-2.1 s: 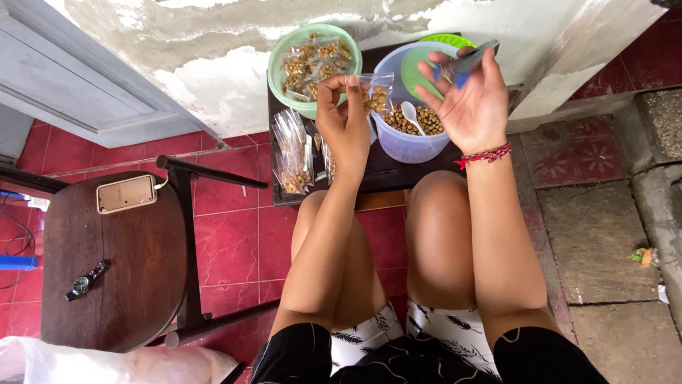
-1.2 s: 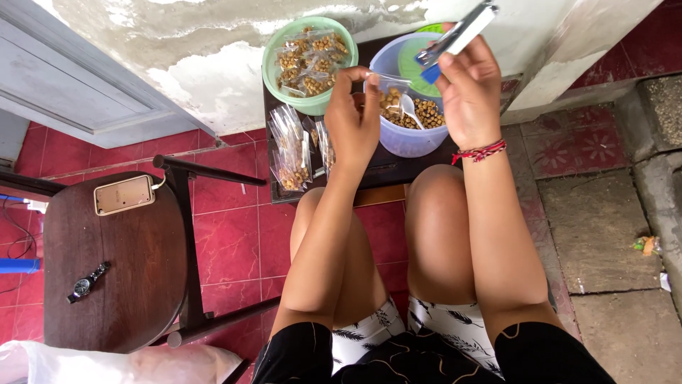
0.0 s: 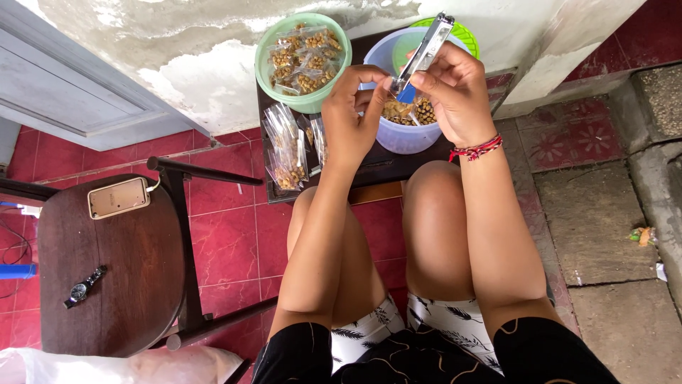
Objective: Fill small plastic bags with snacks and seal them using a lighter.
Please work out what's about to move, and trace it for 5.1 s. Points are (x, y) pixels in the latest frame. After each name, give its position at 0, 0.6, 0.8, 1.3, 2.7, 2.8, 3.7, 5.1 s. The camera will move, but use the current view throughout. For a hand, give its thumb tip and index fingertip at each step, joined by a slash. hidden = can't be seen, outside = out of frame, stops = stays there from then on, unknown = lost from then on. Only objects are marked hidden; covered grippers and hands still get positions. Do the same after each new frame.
small clear bag of nuts: (392, 103) (393, 104) (392, 105) (406, 110) (369, 92) (372, 92) (376, 95) (380, 101)
left hand: (386, 83)/(384, 84) (405, 95)/(396, 89) (414, 103)/(406, 97) (414, 104)/(382, 122) (379, 82)/(371, 87) (385, 83)/(373, 85) (388, 85)/(391, 85) (413, 102)/(403, 99)
right hand: (412, 78)/(415, 57) (408, 79)/(412, 65) (406, 80)/(408, 70) (405, 81)/(409, 72) (416, 67)/(417, 48) (413, 70)/(411, 53) (409, 77)/(414, 63) (411, 73)/(413, 64)

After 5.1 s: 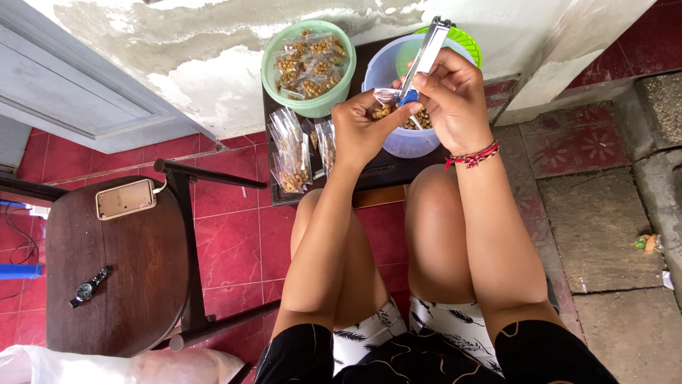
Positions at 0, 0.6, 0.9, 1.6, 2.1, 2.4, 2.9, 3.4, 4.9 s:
silver and blue stapler: (425, 59) (467, 63) (418, 71) (412, 93) (408, 101) (404, 103) (402, 106) (402, 107) (432, 77)
small clear bag of nuts: (384, 105) (384, 93) (386, 92) (380, 104) (381, 106) (379, 109) (377, 110) (377, 112) (386, 66)
left hand: (416, 106)/(406, 103) (365, 82)/(370, 96) (357, 85)/(365, 93) (357, 85)/(367, 88) (356, 87)/(371, 109) (355, 87)/(367, 113) (354, 89)/(365, 114) (354, 89)/(366, 115) (382, 87)/(376, 76)
right hand: (414, 78)/(417, 70) (445, 64)/(450, 61) (404, 72)/(397, 74) (386, 86)/(398, 99) (387, 83)/(399, 107) (386, 84)/(398, 110) (382, 84)/(396, 110) (383, 86)/(397, 111) (405, 67)/(400, 76)

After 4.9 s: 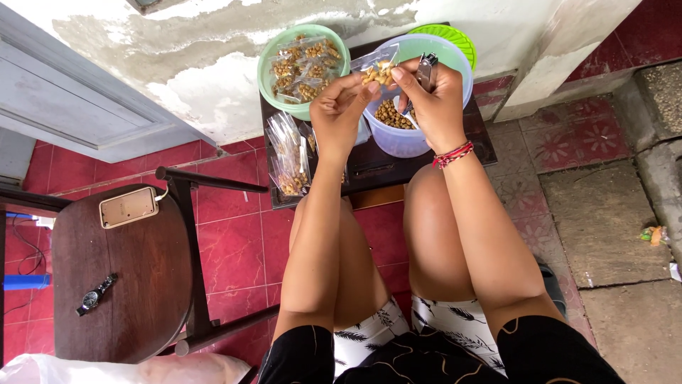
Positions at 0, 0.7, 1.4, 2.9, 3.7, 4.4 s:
silver and blue stapler: (422, 77) (499, 61) (500, 223) hidden (398, 68) (406, 88)
small clear bag of nuts: (376, 67) (249, 65) (287, 71) hidden hidden hidden
small clear bag of nuts: hidden hidden hidden hidden (349, 114) (365, 125)
left hand: (373, 89)/(367, 77) (253, 77)/(252, 81) (289, 87)/(273, 85) (303, 130)/(297, 129) (324, 100)/(332, 98) (350, 101)/(356, 106)
right hand: (394, 68)/(391, 77) (467, 48)/(468, 42) (481, 229)/(476, 233) (471, 231)/(463, 225) (366, 73)/(369, 84) (374, 110)/(374, 88)

